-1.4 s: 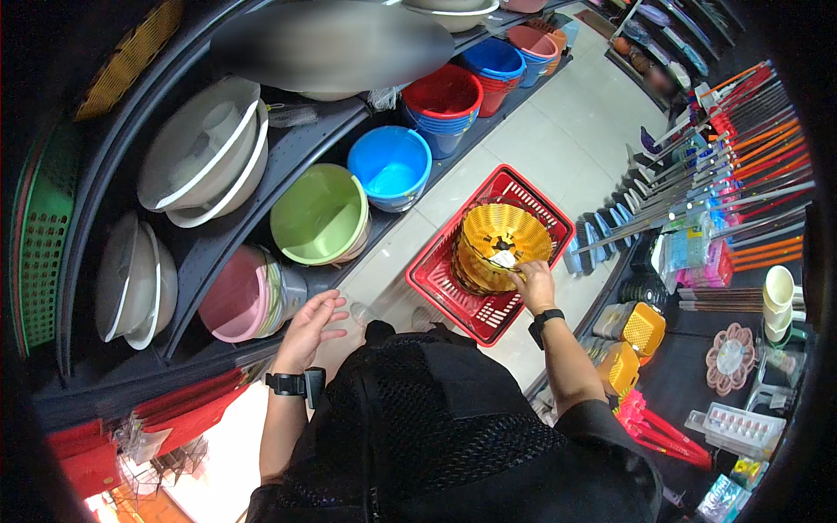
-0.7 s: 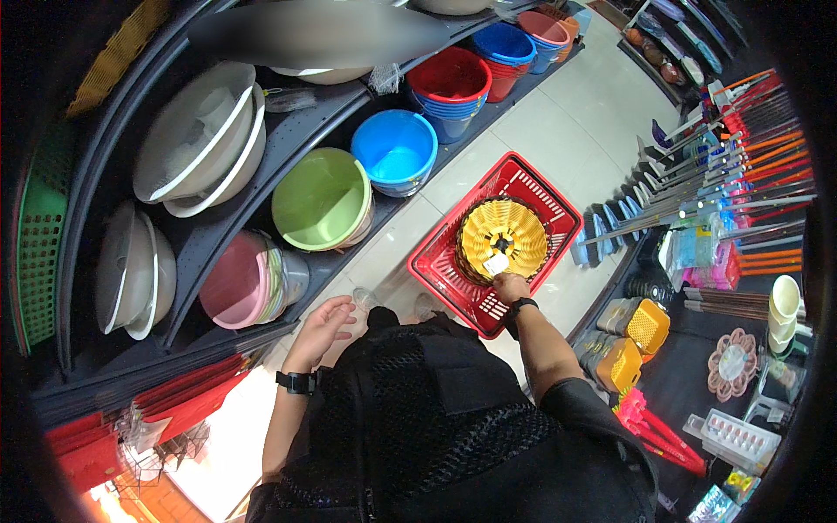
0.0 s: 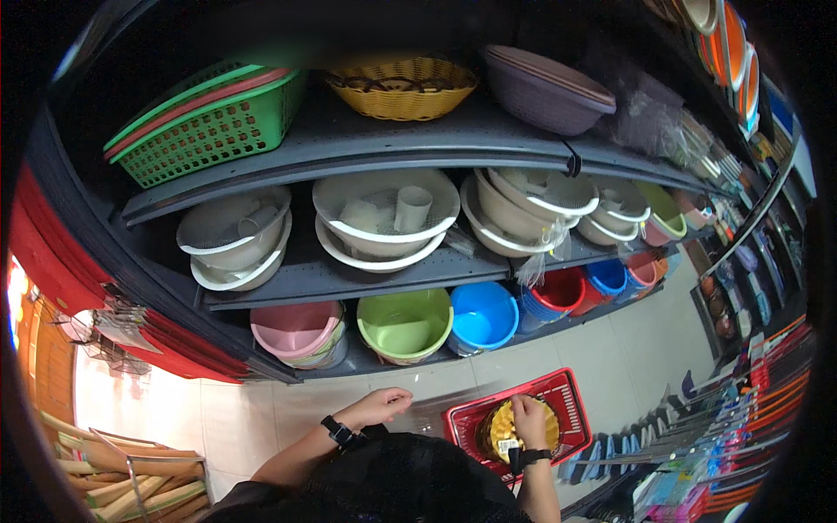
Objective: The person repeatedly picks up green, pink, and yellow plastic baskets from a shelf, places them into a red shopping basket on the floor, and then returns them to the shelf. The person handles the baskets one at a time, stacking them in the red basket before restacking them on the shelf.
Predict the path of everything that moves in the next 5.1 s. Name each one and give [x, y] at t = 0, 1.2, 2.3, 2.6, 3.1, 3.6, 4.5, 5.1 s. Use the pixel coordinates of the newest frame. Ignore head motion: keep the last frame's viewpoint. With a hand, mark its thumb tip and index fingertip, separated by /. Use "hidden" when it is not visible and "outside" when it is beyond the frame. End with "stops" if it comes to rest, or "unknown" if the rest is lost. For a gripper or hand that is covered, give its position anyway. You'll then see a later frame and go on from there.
yellow woven basket with black trim: [400, 88] [441, 81] [463, 312] [493, 356] [531, 423] [526, 430] stops
left hand: [409, 400]/[412, 400] [388, 362]/[398, 360] [385, 345]/[371, 300] [400, 381]/[401, 350] [394, 409]/[397, 399] [390, 418]/[390, 411] [403, 418]/[403, 410] [389, 428]/[388, 423]
right hand: [515, 399]/[514, 400] [498, 104]/[519, 92] [540, 360]/[517, 345] [539, 404]/[532, 388] [534, 444]/[547, 444] [495, 455]/[499, 453] [489, 480]/[498, 482] [480, 488]/[484, 488]

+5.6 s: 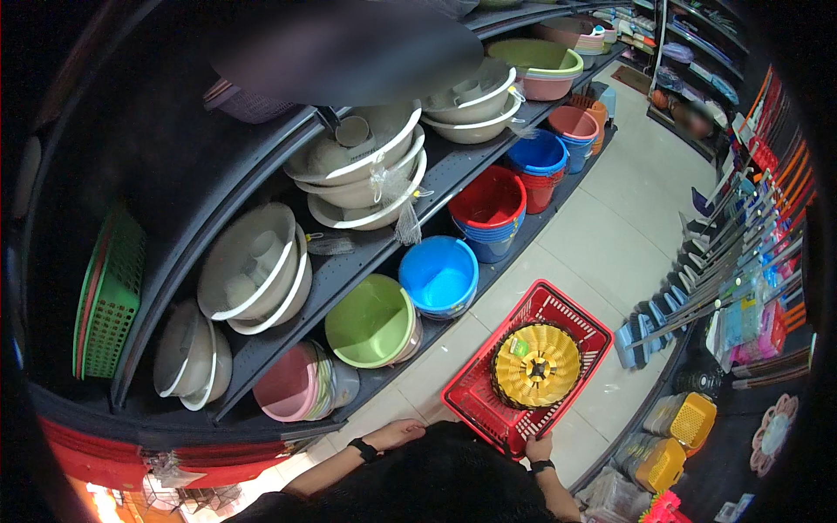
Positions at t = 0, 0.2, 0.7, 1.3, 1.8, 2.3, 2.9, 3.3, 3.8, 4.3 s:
red plastic shopping basket: [527, 370] [532, 370] [531, 364] [541, 346] [543, 346] [549, 335] [558, 318] [561, 339] stops
yellow woven basket with black trim: [538, 365] [538, 365] [538, 365] [538, 365] [538, 365] [538, 365] [538, 365] [538, 365] [547, 347] [538, 391]
left hand: [425, 431]/[427, 429] [423, 417]/[426, 416] [403, 429]/[405, 430] [418, 438]/[420, 436] [440, 422]/[444, 417] [425, 425]/[427, 424] [444, 428]/[447, 426] [463, 411]/[464, 407] [469, 423]/[469, 419] [471, 431]/[471, 428]
right hand: [531, 433]/[541, 426] [535, 434]/[544, 425] [538, 427]/[548, 425] [551, 397]/[561, 395] [549, 397]/[559, 395] [562, 386]/[571, 385] [572, 361]/[580, 362] [568, 356]/[581, 343] [563, 355]/[567, 348] [584, 329]/[586, 327]

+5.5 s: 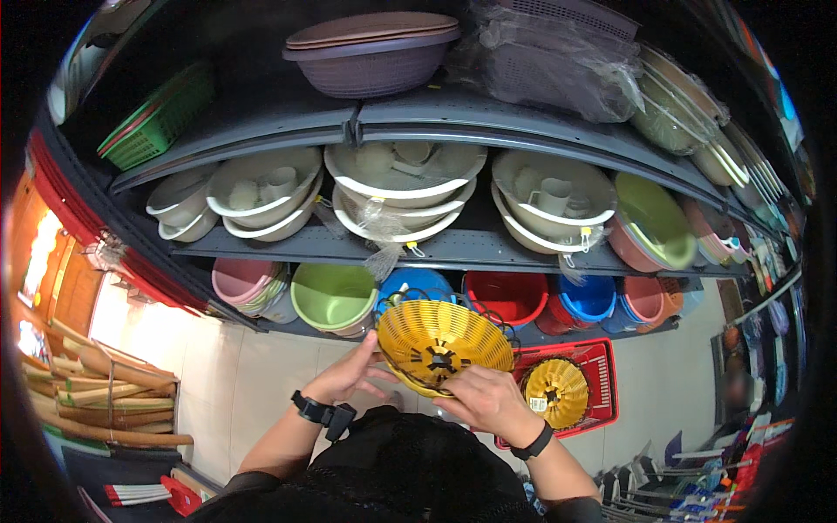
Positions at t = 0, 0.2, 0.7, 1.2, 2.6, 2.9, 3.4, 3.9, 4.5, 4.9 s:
yellow woven basket with black trim: [442, 345] [395, 347] [248, 277] [202, 109] [231, 92] [232, 90] stops
left hand: [371, 331]/[395, 339] [324, 346]/[347, 351] [207, 332]/[217, 301] [161, 142]/[180, 138] [188, 100]/[201, 104] [185, 95]/[199, 100] [204, 229]/[222, 226] [345, 382]/[347, 382] [357, 400]/[357, 396] [390, 387]/[389, 386]
right hand: [440, 403]/[450, 389] [405, 413]/[410, 400] [464, 321]/[457, 313] [410, 331]/[410, 327] [438, 379]/[441, 380] [444, 389]/[446, 393] [499, 401]/[498, 400] [519, 420]/[531, 414] [522, 420]/[524, 417] [573, 407]/[571, 412]

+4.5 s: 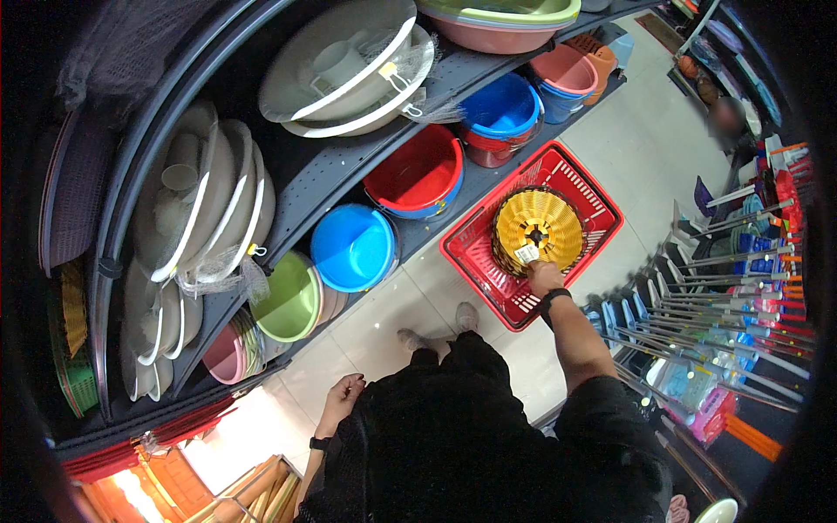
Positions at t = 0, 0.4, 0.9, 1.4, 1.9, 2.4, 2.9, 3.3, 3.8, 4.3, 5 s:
yellow woven basket with black trim: [539, 231] [538, 239] [509, 245] [386, 300] [267, 389] [105, 417] [44, 344] [41, 306] [51, 293] [63, 281] [66, 294]
left hand: [361, 383]/[361, 376] [370, 357]/[373, 352] [396, 299]/[402, 285] [352, 308]/[375, 296] [304, 428]/[288, 397] [150, 477]/[138, 454] [53, 387]/[55, 362] [38, 346]/[43, 325] [40, 326]/[50, 307] [60, 303]/[53, 305] [95, 396]/[88, 378]
right hand: [529, 273]/[531, 268] [564, 244]/[566, 246] [557, 259]/[553, 257] [440, 328]/[441, 316] [364, 384]/[338, 374] [338, 324]/[334, 317] [350, 321]/[350, 313] [352, 329]/[352, 321] [304, 333]/[308, 323] [256, 347]/[256, 340] [427, 320]/[429, 315]

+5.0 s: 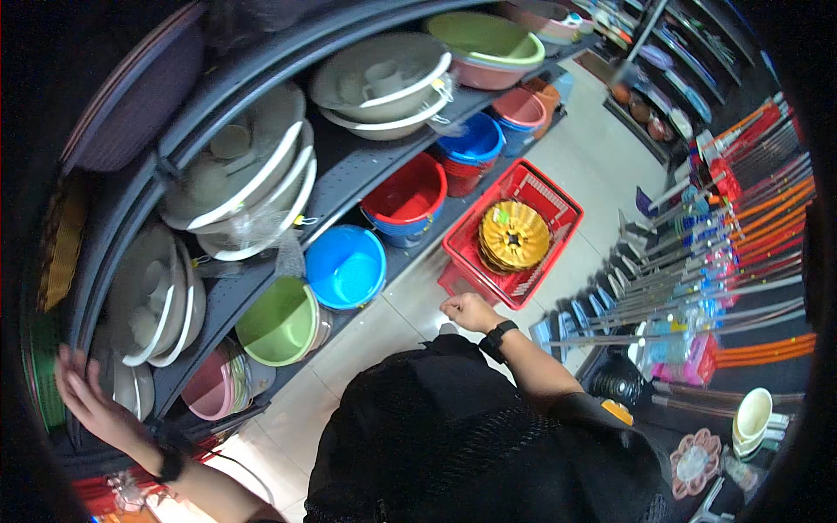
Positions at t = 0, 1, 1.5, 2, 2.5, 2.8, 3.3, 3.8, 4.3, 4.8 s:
yellow woven basket with green tag: [514, 235] [515, 244] [509, 243] [474, 242] [402, 278] [302, 330] hidden hidden [46, 230] [45, 233]
left hand: [69, 377]/[62, 354] [388, 376]/[383, 371] [417, 325]/[411, 319] [396, 225]/[422, 227] [320, 345]/[328, 311] [251, 472]/[232, 410] unknown
right hand: [444, 309]/[442, 307] [508, 283]/[508, 281] [535, 252]/[540, 255] [533, 270]/[535, 253] [499, 278]/[490, 258] [454, 290]/[429, 273] [77, 223]/[53, 185] unknown

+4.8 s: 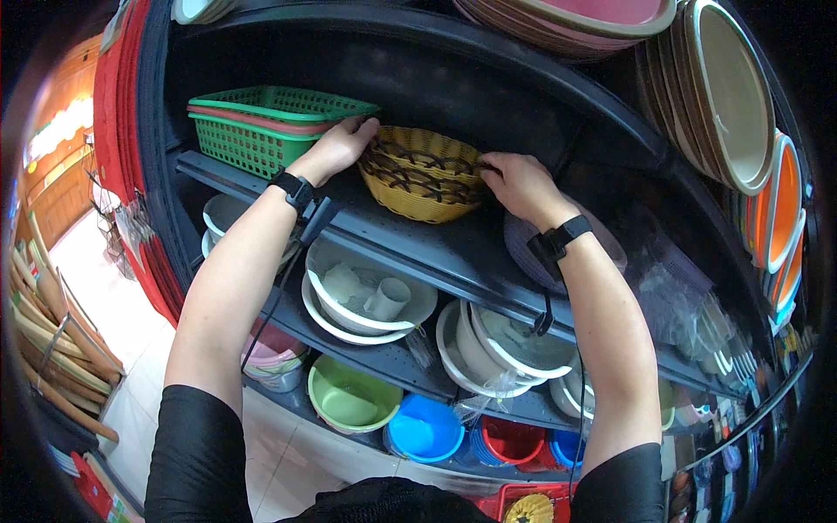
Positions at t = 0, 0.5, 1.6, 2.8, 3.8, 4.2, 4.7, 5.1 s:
yellow woven basket with green tag: [531, 510] [531, 510] [515, 517] [554, 514] [492, 491] [482, 452] [490, 199] [463, 115]
left hand: [377, 120]/[366, 119] [328, 292]/[342, 284] [368, 510]/[366, 502] [459, 507]/[455, 502] [416, 467]/[435, 463] [319, 443]/[371, 409] [344, 127]/[392, 130] [384, 48]/[404, 65]
right hand: [487, 170]/[483, 162] [519, 403]/[512, 394] [484, 520]/outside outside [546, 519]/[549, 505] [568, 495]/[573, 485] [608, 282]/[625, 259] [556, 171]/[559, 149]

